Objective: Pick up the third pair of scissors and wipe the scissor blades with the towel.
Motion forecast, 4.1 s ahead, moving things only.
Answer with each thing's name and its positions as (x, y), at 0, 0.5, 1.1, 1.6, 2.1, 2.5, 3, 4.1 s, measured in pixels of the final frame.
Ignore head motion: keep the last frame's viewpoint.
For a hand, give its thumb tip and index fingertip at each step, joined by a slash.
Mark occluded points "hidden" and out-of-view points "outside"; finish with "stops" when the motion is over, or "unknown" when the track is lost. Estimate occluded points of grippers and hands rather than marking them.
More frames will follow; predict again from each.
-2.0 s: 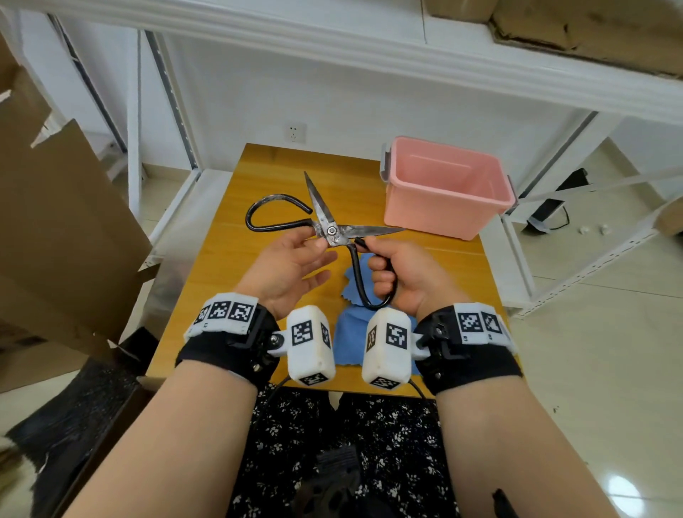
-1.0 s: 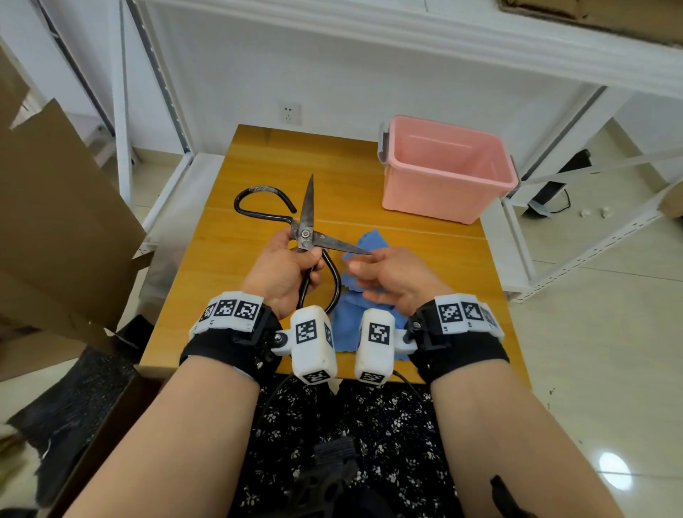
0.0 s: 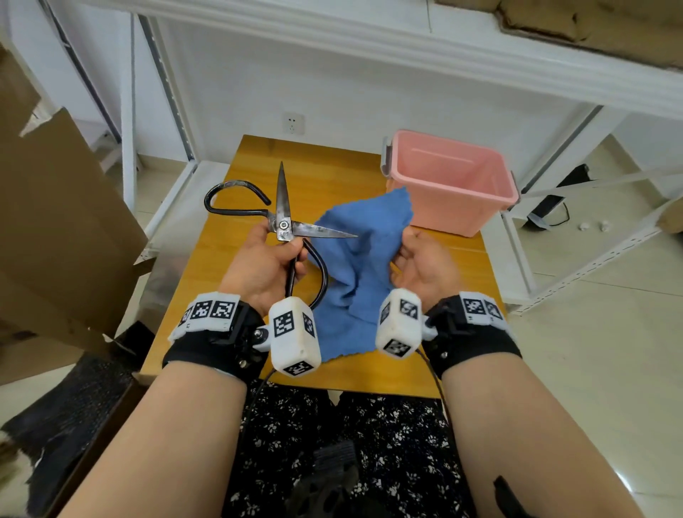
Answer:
black-handled metal scissors: (283, 225) (308, 237) (329, 239) (329, 241) (326, 244) stops
blue towel: (355, 271) (340, 275) (338, 290) (344, 296) (341, 300) (339, 302) (339, 298) (344, 294)
left hand: (299, 242)/(289, 224) (313, 262)/(317, 229) (329, 275)/(329, 235) (329, 276)/(331, 240) (327, 277)/(325, 238) (326, 273)/(337, 242) stops
right hand: (400, 230)/(392, 230) (373, 221)/(353, 223) (328, 258)/(330, 265) (330, 255)/(321, 261) (327, 254)/(320, 263) (330, 256)/(320, 256) (328, 254)/(318, 250) (330, 238)/(330, 254)

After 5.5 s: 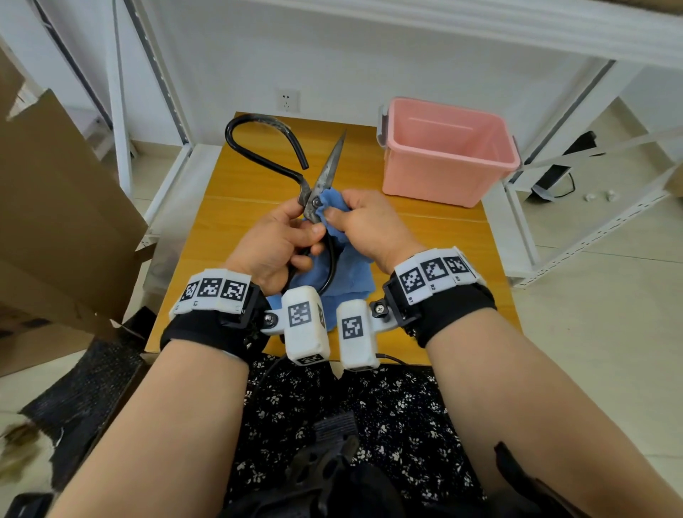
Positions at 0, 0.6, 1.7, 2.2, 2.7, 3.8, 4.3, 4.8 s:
left hand: (321, 231)/(329, 208) (322, 236)/(330, 215) (321, 237)/(328, 220) (320, 234)/(329, 205) (320, 236)/(325, 210) (322, 240)/(329, 221) (323, 244)/(326, 230) (316, 241)/(318, 228)
right hand: (323, 211)/(324, 225) (328, 211)/(330, 230) (334, 224)/(326, 230) (350, 194)/(337, 215) (337, 199)/(333, 219) (336, 232)/(339, 235) (322, 220)/(333, 238) (331, 228)/(334, 234)

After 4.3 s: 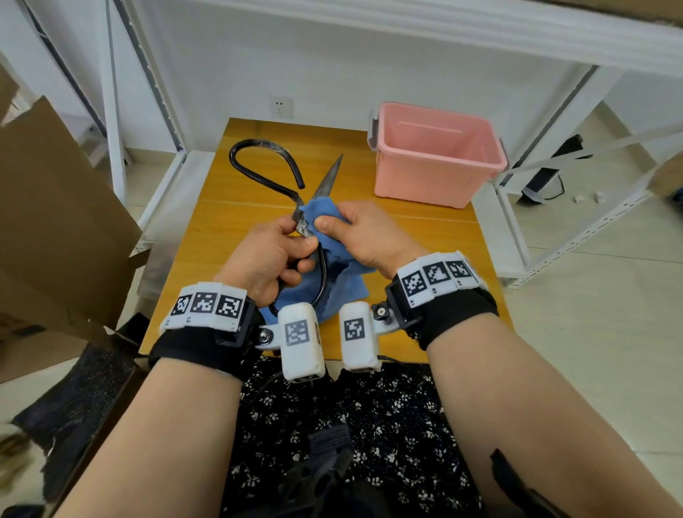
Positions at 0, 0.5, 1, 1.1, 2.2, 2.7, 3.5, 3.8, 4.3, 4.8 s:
black-handled metal scissors: (306, 217) (303, 215) (299, 215) (303, 215) (299, 210) (302, 211) (293, 209) (289, 208) (282, 204) (269, 203)
left hand: (315, 243)/(318, 229) (309, 240)/(310, 227) (305, 238)/(309, 223) (307, 240)/(312, 223) (302, 234)/(313, 210) (307, 236)/(318, 217) (297, 233)/(307, 209) (297, 233)/(307, 209) (290, 229)/(298, 204) (283, 225)/(292, 199)
right hand: (314, 219)/(325, 236) (323, 227)/(326, 233) (328, 237)/(323, 234) (327, 237)/(322, 233) (325, 229)/(328, 240) (321, 231)/(324, 242) (329, 242)/(314, 238) (318, 230)/(334, 250) (332, 240)/(319, 235) (361, 201)/(339, 211)

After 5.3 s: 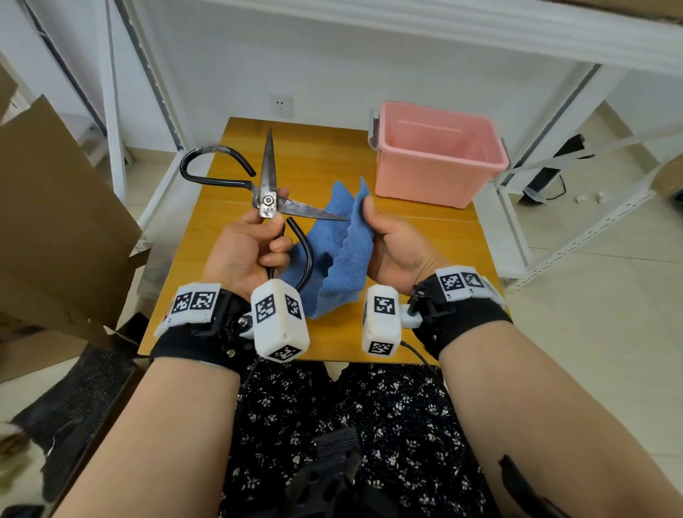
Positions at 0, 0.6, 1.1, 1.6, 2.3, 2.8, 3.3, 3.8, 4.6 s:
black-handled metal scissors: (268, 200) (284, 200) (281, 204) (271, 207) (273, 212) (293, 211) (312, 217) stops
blue towel: (336, 254) (339, 255) (339, 259) (329, 264) (342, 241) (344, 229) (345, 257) (340, 266) (333, 265)
left hand: (283, 222)/(289, 194) (298, 222)/(305, 197) (294, 225)/(304, 201) (281, 228)/(287, 212) (278, 218)/(273, 225) (294, 216)/(294, 221) (313, 222)/(317, 225) stops
right hand: (363, 200)/(335, 211) (322, 204)/(347, 226) (325, 224)/(340, 238) (322, 227)/(333, 240) (359, 179)/(356, 199) (378, 149)/(334, 181) (325, 223)/(329, 233) (323, 218)/(335, 244) (322, 225)/(331, 240)

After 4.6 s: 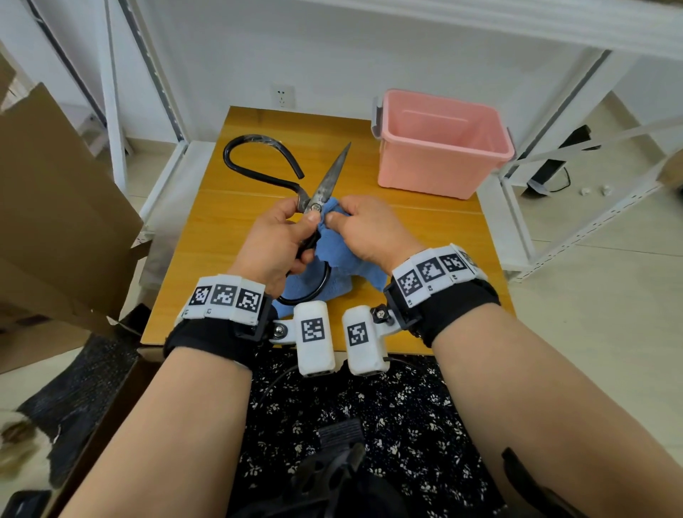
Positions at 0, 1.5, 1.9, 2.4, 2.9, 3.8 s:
black-handled metal scissors: (315, 207) (300, 210) (304, 211) (294, 214) (284, 210) (272, 212)
left hand: (317, 212)/(323, 210) (300, 215)/(302, 218) (308, 216)/(309, 221) (296, 219)/(293, 225) (286, 217)/(282, 225) (274, 221)/(273, 224)
right hand: (324, 214)/(334, 229) (331, 227)/(316, 226) (325, 206)/(353, 231) (332, 234)/(318, 229) (334, 224)/(330, 233) (361, 218)/(353, 221)

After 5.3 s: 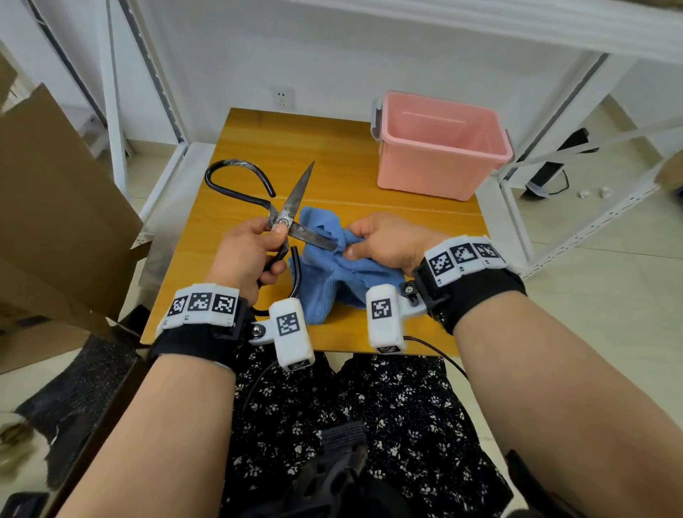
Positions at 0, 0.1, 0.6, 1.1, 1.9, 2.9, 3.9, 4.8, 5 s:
black-handled metal scissors: (283, 223) (278, 223) (299, 231) (314, 232) (300, 224) (327, 230) (325, 229) (331, 231) (334, 233)
blue towel: (336, 265) (338, 268) (342, 237) (344, 247) (344, 250) (351, 246) (349, 250) (353, 256) (354, 257)
left hand: (284, 226)/(285, 229) (282, 227)/(283, 230) (299, 236)/(300, 238) (319, 237)/(309, 246) (305, 244)/(297, 234) (331, 253)/(323, 240) (329, 254)/(318, 240) (333, 257)/(322, 240) (337, 258)/(323, 244)
right hand: (343, 258)/(338, 258) (348, 257)/(345, 258) (363, 175)/(338, 205) (324, 227)/(323, 232) (347, 217)/(338, 219) (331, 205)/(332, 226) (329, 200)/(336, 228) (330, 202)/(338, 230) (333, 195)/(343, 231)

